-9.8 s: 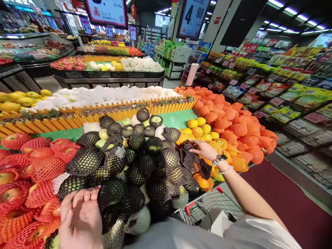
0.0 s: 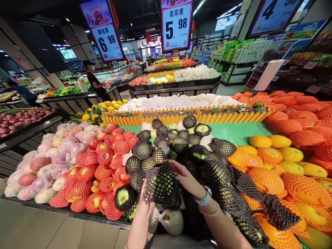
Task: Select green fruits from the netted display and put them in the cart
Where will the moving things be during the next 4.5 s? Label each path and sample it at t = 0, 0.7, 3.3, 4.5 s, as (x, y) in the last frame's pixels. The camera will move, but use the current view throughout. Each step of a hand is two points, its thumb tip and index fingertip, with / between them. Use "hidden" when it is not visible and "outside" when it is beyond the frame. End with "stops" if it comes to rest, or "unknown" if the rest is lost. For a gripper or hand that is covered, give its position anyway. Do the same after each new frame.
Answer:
green apple in black foam net: (163, 185) (163, 169) (174, 171) (164, 171)
left hand: (147, 185)/(151, 176) (160, 174)/(158, 165) (168, 173)/(164, 162) (150, 161)/(154, 162)
right hand: (167, 173)/(162, 162) (162, 179)/(164, 159) (188, 161)/(185, 158) (176, 171)/(171, 169)

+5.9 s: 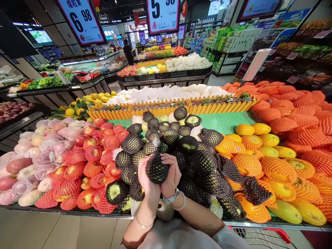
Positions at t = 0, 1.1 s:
green apple in black foam net: (157, 168) (143, 120)
right hand: (174, 164)/(161, 165) (234, 162)/(230, 157)

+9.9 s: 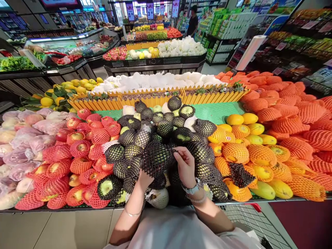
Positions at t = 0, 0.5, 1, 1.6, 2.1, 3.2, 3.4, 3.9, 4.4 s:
green apple in black foam net: (155, 158) (155, 158) (163, 157) (163, 157) (161, 161) (160, 166) (159, 166) (162, 166) (170, 163)
black foam net sleeve: (162, 156) (160, 156) (164, 155) (164, 155) (162, 161) (160, 166) (159, 166) (162, 166) (170, 163)
left hand: (148, 156)/(146, 153) (144, 154)/(146, 151) (161, 157)/(155, 148) (146, 156)/(154, 146) (145, 157)/(150, 152) (146, 156)/(150, 150) (147, 154)/(156, 148) (145, 157)/(152, 150) (159, 162)/(162, 150)
right hand: (174, 152)/(173, 151) (172, 158)/(170, 159) (174, 156)/(165, 149) (159, 169)/(170, 147) (169, 161)/(171, 142) (177, 160)/(169, 151) (173, 164)/(168, 159) (180, 161)/(171, 147) (179, 155)/(172, 148)

